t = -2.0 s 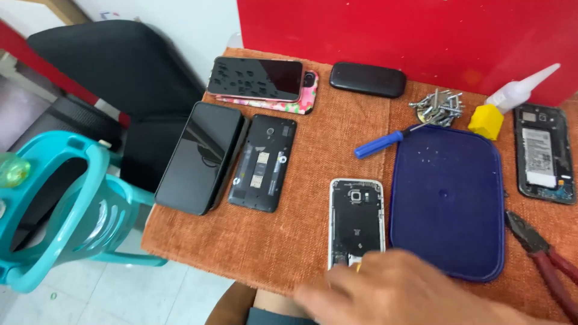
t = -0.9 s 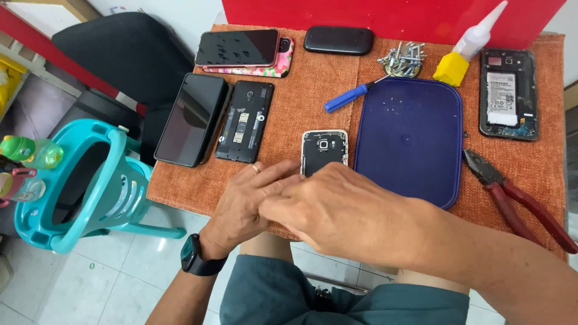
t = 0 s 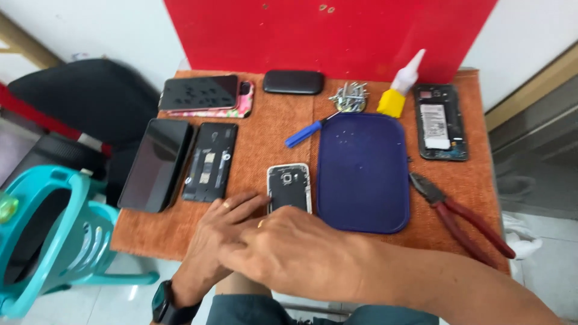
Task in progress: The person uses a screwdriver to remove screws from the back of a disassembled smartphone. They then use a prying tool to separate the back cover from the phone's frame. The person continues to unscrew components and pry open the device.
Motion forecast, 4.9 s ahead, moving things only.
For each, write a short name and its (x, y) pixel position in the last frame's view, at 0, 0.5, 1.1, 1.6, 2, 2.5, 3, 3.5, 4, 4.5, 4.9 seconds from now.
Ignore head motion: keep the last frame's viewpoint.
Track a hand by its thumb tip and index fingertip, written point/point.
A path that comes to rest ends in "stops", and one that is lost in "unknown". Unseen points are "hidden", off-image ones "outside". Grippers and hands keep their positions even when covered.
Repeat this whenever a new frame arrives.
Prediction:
left hand: (266, 231)/(269, 221) (265, 233)/(271, 218) (263, 243)/(265, 224) (257, 231)/(267, 220) (253, 225)/(264, 211) (256, 229)/(267, 218) (264, 229)/(267, 223) (266, 236)/(269, 227) (260, 226)/(266, 214) (262, 232)/(270, 219) (262, 234)/(266, 206)
right hand: (248, 255)/(242, 262) (247, 259)/(233, 264) (229, 259)/(213, 245) (231, 255)/(233, 246) (243, 252)/(244, 250) (242, 254)/(247, 256) (231, 260)/(243, 253) (228, 253)/(237, 248) (243, 246)/(228, 249) (251, 247)/(230, 253) (234, 251)/(226, 253)

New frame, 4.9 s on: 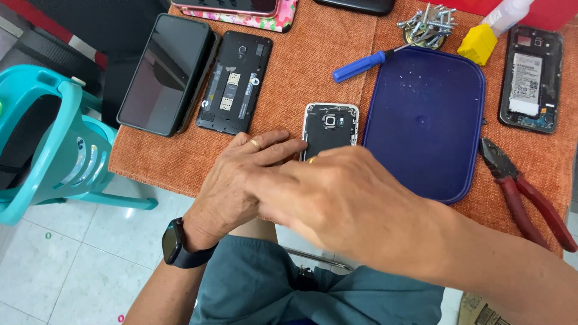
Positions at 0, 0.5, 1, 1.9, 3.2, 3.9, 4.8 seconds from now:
left hand: (297, 182)/(303, 150) (300, 188)/(302, 155) (295, 179)/(301, 155) (296, 179)/(301, 152) (291, 176)/(300, 148) (287, 167)/(300, 147) (279, 166)/(301, 146)
right hand: (271, 199)/(264, 200) (283, 206)/(267, 212) (280, 200)/(268, 204) (288, 206)/(253, 203) (280, 191)/(240, 174) (299, 196)/(229, 170) (294, 196)/(230, 174)

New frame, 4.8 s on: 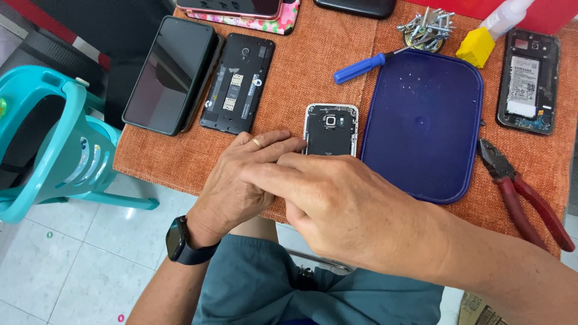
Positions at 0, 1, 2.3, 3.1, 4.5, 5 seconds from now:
left hand: (280, 165)/(302, 145) (299, 179)/(304, 161) (273, 164)/(304, 167) (285, 165)/(306, 167) (283, 163)/(308, 163) (295, 276)/(288, 286)
right hand: (295, 193)/(233, 170) (284, 204)/(257, 197) (327, 178)/(286, 154) (325, 185)/(293, 167) (327, 181)/(294, 168) (326, 183)/(298, 165)

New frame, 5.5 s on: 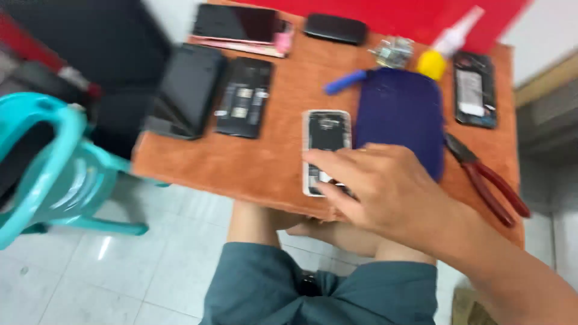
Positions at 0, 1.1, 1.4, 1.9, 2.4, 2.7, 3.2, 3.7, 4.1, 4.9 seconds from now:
white-framed smartphone with exposed black back: (327, 152) (300, 160) stops
right hand: (315, 182)/(309, 179) (306, 184)/(282, 168) (305, 189)/(275, 170) (299, 188)/(275, 168) (285, 182)/(278, 174) (294, 190)/(263, 175) (297, 188)/(270, 177) (294, 188)/(270, 166) (295, 188)/(278, 166) (299, 188)/(274, 166)

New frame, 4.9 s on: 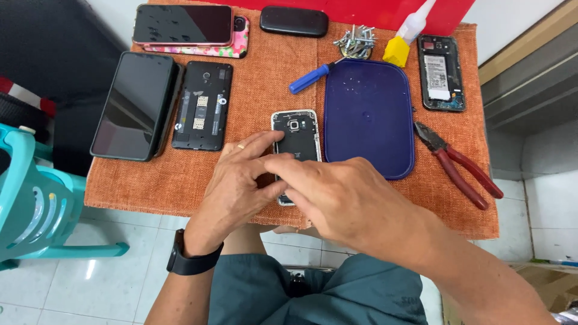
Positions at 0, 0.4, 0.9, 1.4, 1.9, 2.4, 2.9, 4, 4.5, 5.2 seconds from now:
black precision screwdriver: hidden hidden hidden hidden hidden hidden hidden hidden (321, 194) (356, 181)
right hand: (295, 190)/(267, 168) (291, 188)/(273, 163) (304, 189)/(270, 168) (296, 184)/(280, 167) (289, 182)/(274, 164) (298, 186)/(261, 171) (294, 185)/(265, 164) (299, 186)/(255, 165) (305, 182)/(266, 160) (352, 178)/(340, 143)

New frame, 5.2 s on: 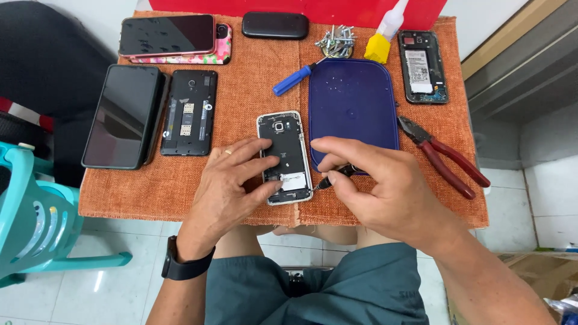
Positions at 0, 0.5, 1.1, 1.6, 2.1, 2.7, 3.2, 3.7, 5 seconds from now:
black precision screwdriver: (336, 177) (338, 176) (342, 174) (344, 174) (344, 175) (347, 170) (345, 170) hidden hidden
left hand: (279, 186)/(278, 161) (279, 185)/(278, 162) (306, 213)/(312, 193) (300, 207)/(306, 195) (300, 206)/(305, 195) unknown
right hand: (332, 174)/(318, 142) (334, 172)/(314, 144) (333, 169)/(319, 142) (334, 169)/(324, 141) (334, 168)/(323, 142) (337, 160)/(333, 137) (340, 162)/(333, 138) (312, 172)/(307, 148) (322, 185)/(307, 155)

